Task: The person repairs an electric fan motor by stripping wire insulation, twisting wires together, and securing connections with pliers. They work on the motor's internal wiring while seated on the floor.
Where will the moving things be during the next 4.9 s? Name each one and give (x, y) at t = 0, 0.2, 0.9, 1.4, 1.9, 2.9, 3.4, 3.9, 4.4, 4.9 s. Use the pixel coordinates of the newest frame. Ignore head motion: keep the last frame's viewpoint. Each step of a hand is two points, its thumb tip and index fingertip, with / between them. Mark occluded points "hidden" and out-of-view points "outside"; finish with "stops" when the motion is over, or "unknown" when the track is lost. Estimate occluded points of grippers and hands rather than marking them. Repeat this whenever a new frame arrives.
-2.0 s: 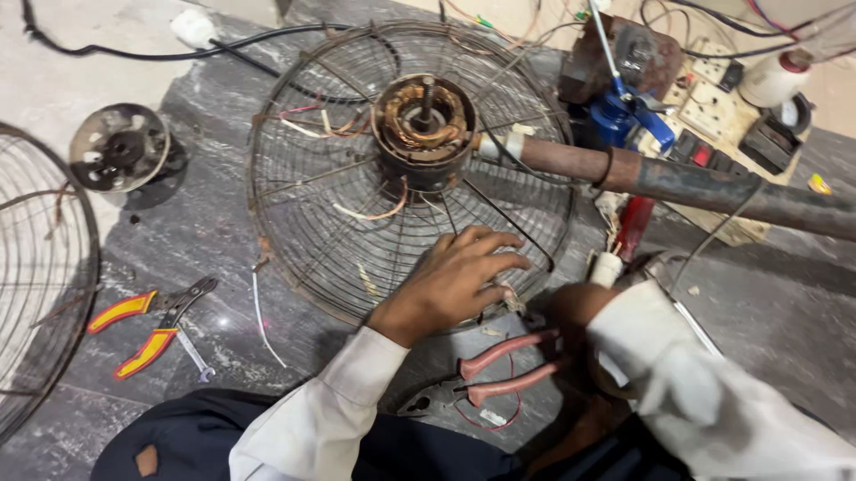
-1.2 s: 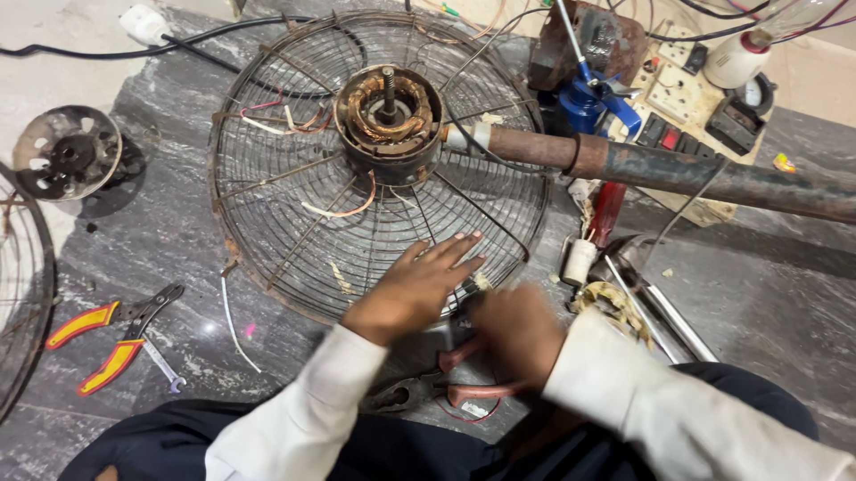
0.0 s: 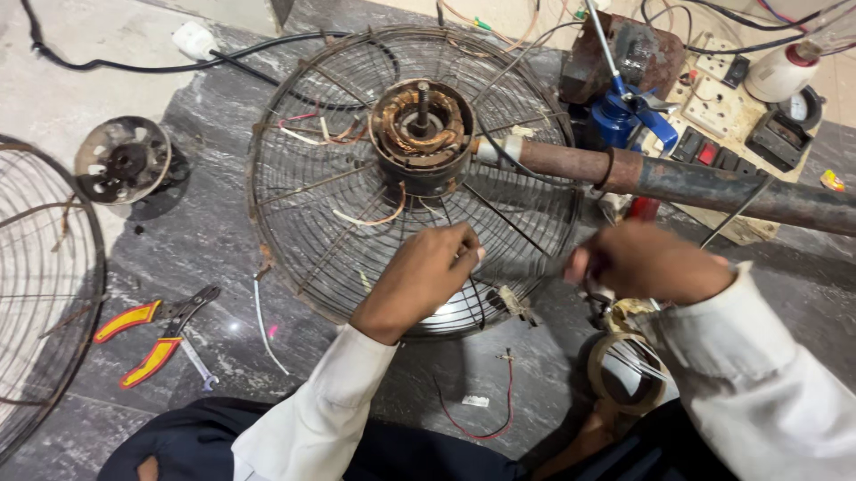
pink-handled pliers: (572, 267) (656, 163) (719, 222) (658, 204) (674, 241) stops
thin white insulation sleeve: hidden hidden hidden hidden hidden hidden (643, 280) (572, 217) (399, 243) (387, 214)
left hand: (478, 253)/(469, 252) (485, 261)/(479, 242) (482, 292)/(482, 243) (486, 291)/(485, 242) (480, 289)/(479, 248) (480, 280)/(472, 249) (501, 282)/(484, 250) (544, 261)/(538, 282) (363, 208)/(371, 225) (315, 141)/(306, 118)
right hand: (589, 276)/(585, 274) (649, 190)/(645, 187) (728, 246)/(726, 235) (662, 224)/(668, 206) (648, 310)/(651, 305) (615, 346)/(614, 326) (642, 328)/(643, 334) (562, 233)/(556, 223) (402, 226)/(392, 223) (393, 226)/(407, 238)

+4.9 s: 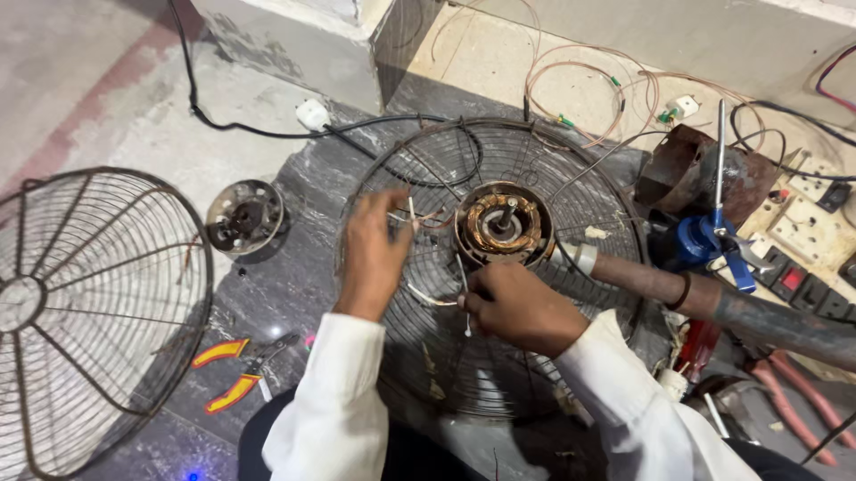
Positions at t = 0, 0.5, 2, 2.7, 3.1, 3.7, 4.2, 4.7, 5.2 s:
pink-handled pliers: (778, 377) (778, 377) (778, 377) (778, 377) (778, 377) (778, 377) (778, 377) (777, 370) (800, 385)
thin white insulation sleeve: (465, 294) hidden hidden hidden hidden hidden hidden (464, 466) (464, 466)
left hand: (412, 223)/(408, 201) (459, 196)/(454, 184) (443, 207)/(474, 191) (453, 205)/(464, 200) (446, 190)/(445, 189) (441, 191)/(441, 189) (432, 194)/(425, 191) (423, 195)/(413, 210) (372, 176)/(363, 212)
right hand: (470, 308)/(480, 320) (470, 412)/(474, 404) outside (436, 479)/outside (445, 480)/outside (429, 451)/(439, 445) (568, 446)/(559, 430) (769, 396)/(787, 358) (784, 394)/(825, 399)

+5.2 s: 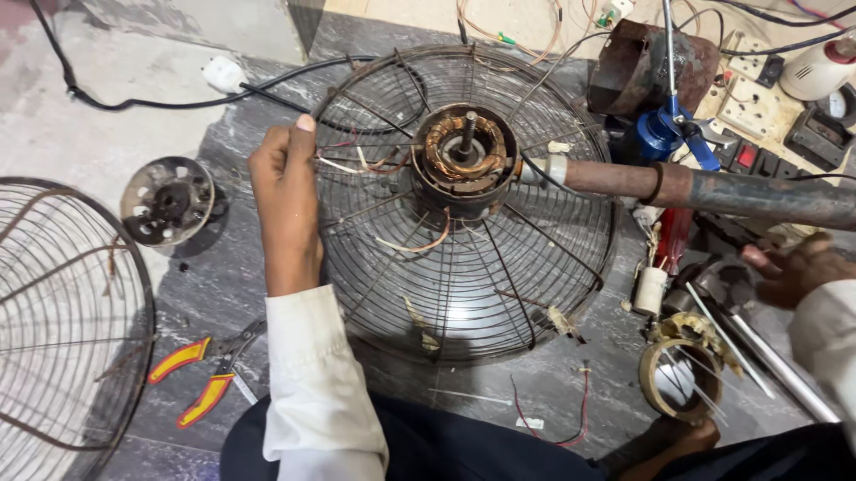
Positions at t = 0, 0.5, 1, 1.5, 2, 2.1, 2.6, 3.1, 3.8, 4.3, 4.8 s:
pink-handled pliers: (756, 249) (569, 285) (429, 146) (439, 140) (443, 142) (443, 147) (440, 137) (427, 149) (450, 397) (458, 392) (458, 392)
yellow and red wire stripper: (215, 363) (215, 363) (215, 363) (215, 363) (215, 363) (215, 363) (215, 363) (215, 363) (215, 363) (202, 353) (387, 289)
left hand: (305, 118)/(305, 163) (308, 97)/(328, 117) (323, 102)/(346, 120) (342, 103)/(360, 126) (323, 103)/(343, 122) (320, 105)/(342, 124) (328, 106)/(347, 121) (320, 105)/(337, 116) (308, 100)/(332, 119) (319, 109)/(355, 121) (317, 113)/(349, 119)
right hand: (742, 263)/(776, 259) (678, 357)/(623, 356) (519, 265)/(459, 241) (506, 263)/(460, 237) (500, 264)/(466, 229) (495, 262)/(451, 221) (476, 246)/(441, 226) (512, 272)/(437, 229) (463, 436)/(464, 405) (421, 395)/(420, 386) (434, 282)/(427, 293)

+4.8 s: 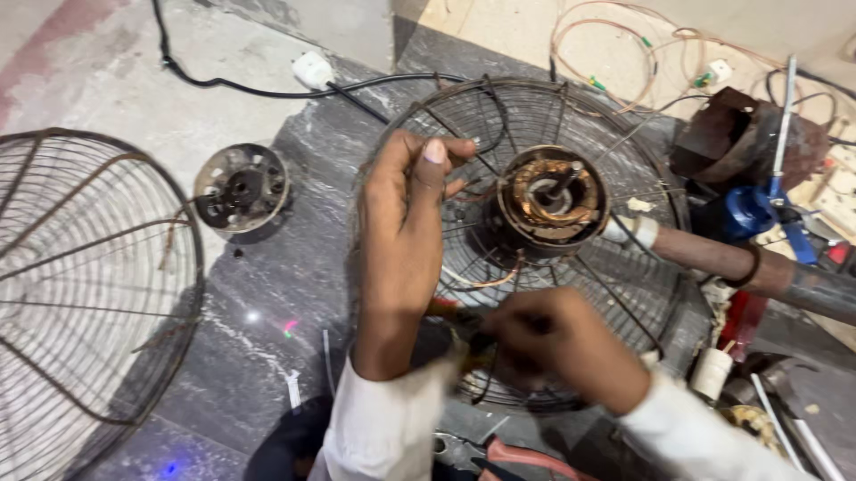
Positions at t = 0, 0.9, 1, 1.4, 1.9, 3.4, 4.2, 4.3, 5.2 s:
yellow and red wire stripper: (461, 334) (563, 239) (569, 249) (558, 232) (536, 236) (526, 224) (531, 229) (527, 227) (507, 238)
black binding thread: hidden hidden hidden hidden (499, 157) (470, 182) (466, 179) (463, 176) (460, 174)
left hand: (436, 144)/(461, 153) (457, 164)/(462, 188) (474, 174)/(478, 194) (462, 175)/(474, 190) (406, 151)/(420, 168) (462, 175)/(467, 196) (450, 168)/(459, 195) (448, 165)/(456, 193) (429, 165)/(447, 187)
right hand: (499, 328)/(488, 337) (548, 286)/(514, 254) (552, 312)/(528, 274) (557, 310)/(548, 274) (537, 285)/(527, 263) (529, 252)/(515, 241) (534, 259)/(523, 241) (531, 261)/(518, 243) (515, 286)/(472, 251)

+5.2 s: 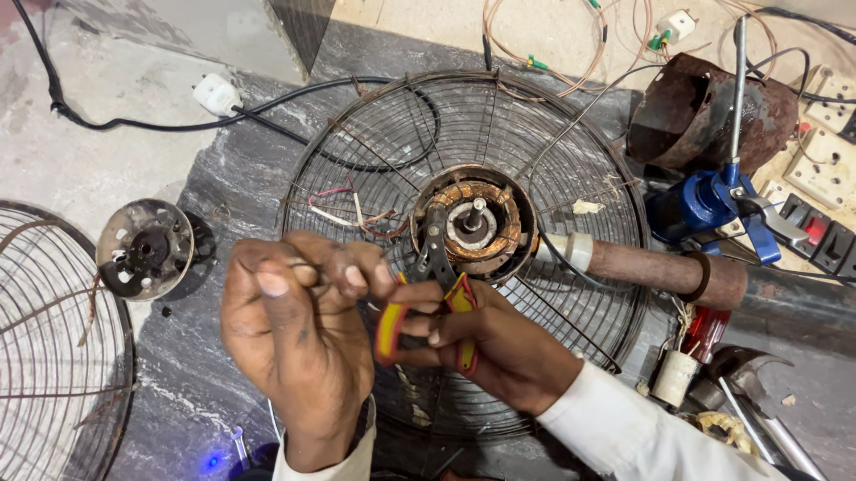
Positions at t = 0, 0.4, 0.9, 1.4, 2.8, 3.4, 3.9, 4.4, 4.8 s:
yellow and red wire stripper: (431, 283) (418, 298) (401, 429) (451, 338) (496, 454) outside (482, 472) stops
black binding thread: (308, 265) (295, 302) hidden hidden (142, 399) stops
left hand: (255, 270)/(299, 279) (123, 298)/(192, 297) outside (25, 358)/(53, 347) (499, 307)/(500, 295) (370, 218)/(362, 180) (386, 235)/(388, 204) (389, 242)/(383, 200) (381, 236)/(386, 219)
right hand: (440, 340)/(393, 302) (429, 366)/(381, 320) (409, 469)/(381, 471) (445, 390)/(414, 355) outside/(464, 480) (489, 470)/(492, 439) (480, 402)/(483, 369) (472, 402)/(470, 357) (472, 408)/(469, 358)

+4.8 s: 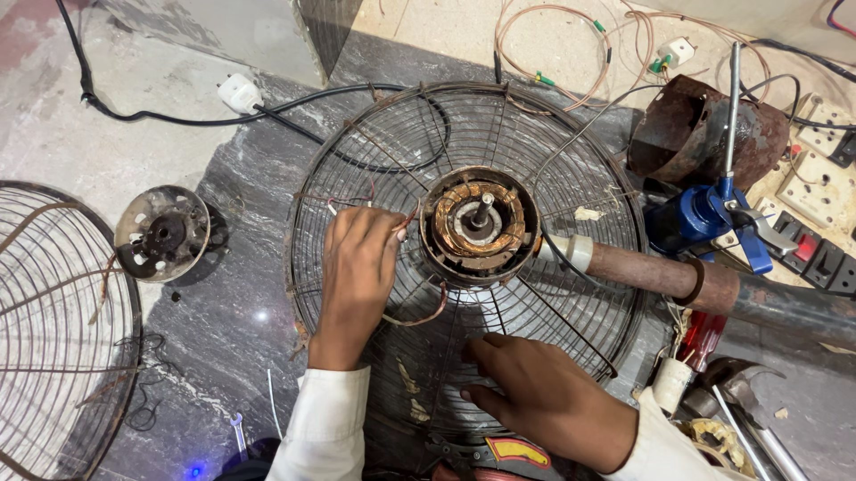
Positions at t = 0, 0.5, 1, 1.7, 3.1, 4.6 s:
bunch of white-sleeved red motor wires: (374, 210) (405, 225) (394, 241) (400, 273) (392, 279) (407, 278)
single orange and white motor wire: (420, 321) (420, 321) (420, 321) (420, 321) (445, 328) (513, 323)
left hand: (394, 232)/(400, 217) (401, 228)/(406, 220) (415, 223)/(425, 221) (404, 227)/(408, 214) (397, 228)/(412, 217) (410, 236)/(411, 229)
right hand: (474, 401)/(473, 353) (472, 399)/(476, 360) (438, 399)/(440, 349) (423, 364)/(452, 291) (440, 333)/(432, 342) (495, 306)/(490, 331)

